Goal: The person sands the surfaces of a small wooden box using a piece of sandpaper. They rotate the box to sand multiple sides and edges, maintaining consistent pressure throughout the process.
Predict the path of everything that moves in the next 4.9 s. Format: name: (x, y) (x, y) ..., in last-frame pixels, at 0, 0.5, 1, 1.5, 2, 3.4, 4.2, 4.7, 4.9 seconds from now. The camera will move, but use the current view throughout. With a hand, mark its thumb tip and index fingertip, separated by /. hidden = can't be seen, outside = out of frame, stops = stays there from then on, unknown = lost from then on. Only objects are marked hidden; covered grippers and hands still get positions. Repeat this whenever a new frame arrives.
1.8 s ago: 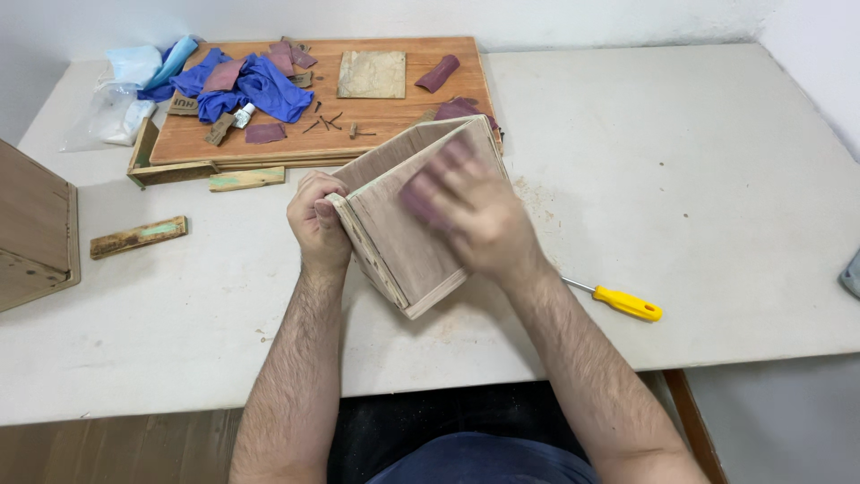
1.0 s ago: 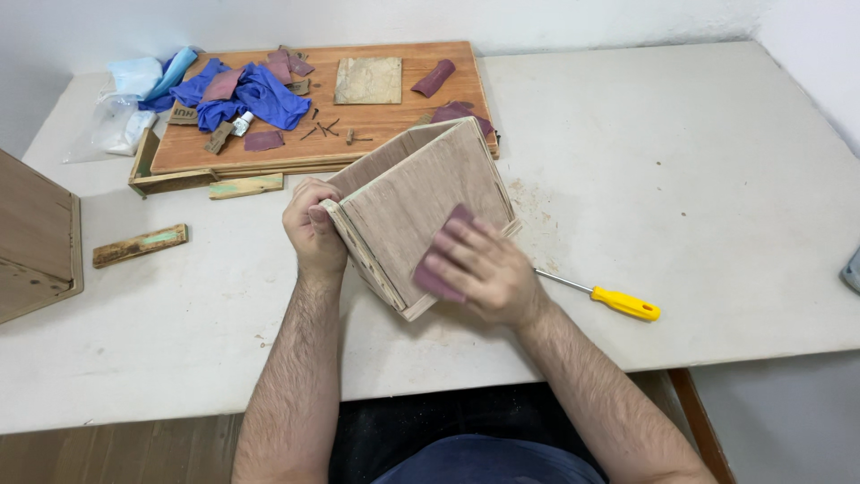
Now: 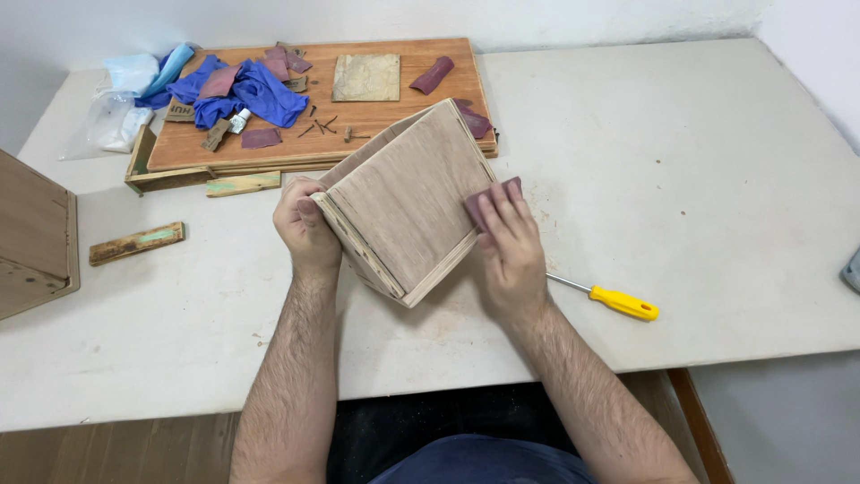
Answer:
maroon sandpaper piece: (494, 206) (453, 250) (441, 262) (486, 211) (449, 259) (433, 278) (439, 263) (474, 201) (483, 173)
right hand: (484, 238)/(480, 196) (432, 295)/(423, 254) (425, 308)/(413, 267) (471, 242)/(468, 201) (432, 298)/(419, 265) (430, 323)/(408, 287) (427, 308)/(412, 269) (461, 236)/(455, 191) (475, 199)/(469, 161)

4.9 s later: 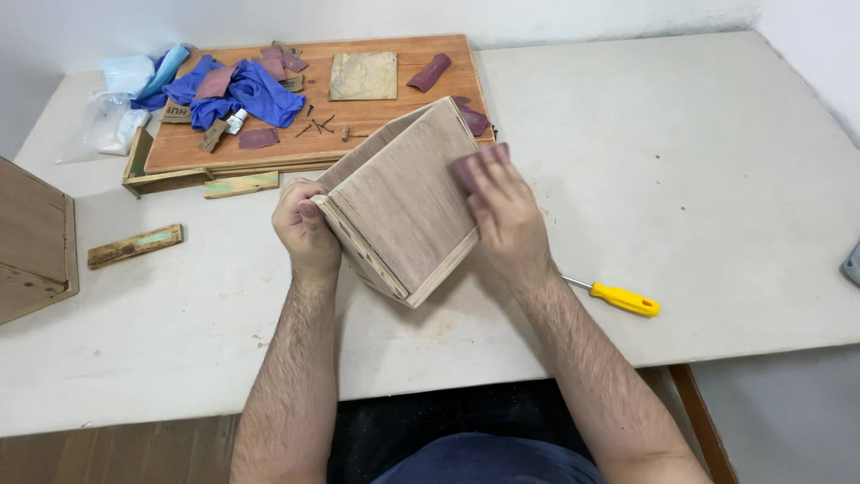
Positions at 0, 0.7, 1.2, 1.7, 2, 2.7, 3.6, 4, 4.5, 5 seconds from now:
maroon sandpaper piece: (481, 171) (384, 207) (386, 163) (427, 118) (421, 130) (366, 205) (397, 242) (420, 233) (485, 197) (435, 270)
right hand: (474, 197)/(467, 158) (383, 255)/(358, 214) (368, 207)/(356, 159) (417, 147)/(411, 106) (404, 177)/(391, 139) (376, 257)/(345, 218) (401, 290)/(379, 255) (419, 274)/(402, 232) (485, 228)/(474, 195) (435, 308)/(412, 277)

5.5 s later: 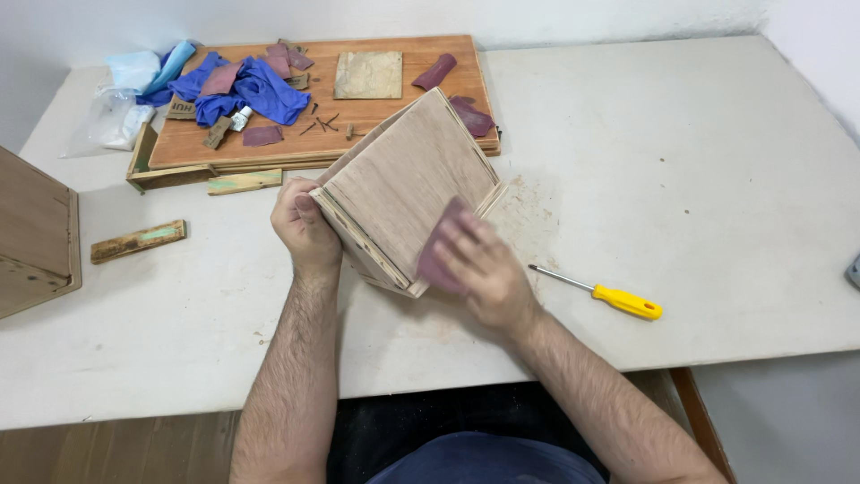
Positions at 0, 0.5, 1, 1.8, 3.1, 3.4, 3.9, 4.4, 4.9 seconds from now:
small plywood box: (406, 192) (410, 201) (415, 209) (411, 209) (412, 211) (410, 207) (399, 190) stops
maroon sandpaper piece: (449, 246) (485, 199) (453, 214) (396, 154) (449, 208) (484, 208) (474, 207) (432, 266) (461, 219)
left hand: (294, 195)/(324, 200) (306, 200)/(334, 205) (313, 210)/(340, 208) (308, 202)/(338, 203) (315, 206)/(341, 210) (307, 201)/(338, 204) (287, 193)/(323, 203) stops
right hand: (445, 281)/(434, 246) (483, 231)/(477, 190) (450, 252)/(438, 215) (399, 193)/(381, 155) (442, 243)/(433, 203) (482, 239)/(475, 201) (481, 240)/(463, 207) (442, 315)/(413, 272) (458, 255)/(448, 217)

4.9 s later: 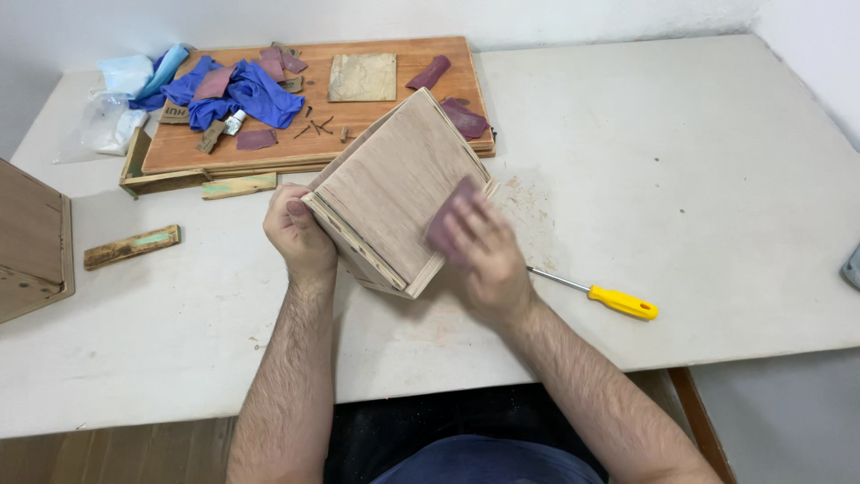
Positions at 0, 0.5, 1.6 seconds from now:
maroon sandpaper piece: (457, 219) (466, 211) (424, 277)
right hand: (454, 256)/(444, 218) (465, 245)/(454, 208) (434, 324)/(407, 284)

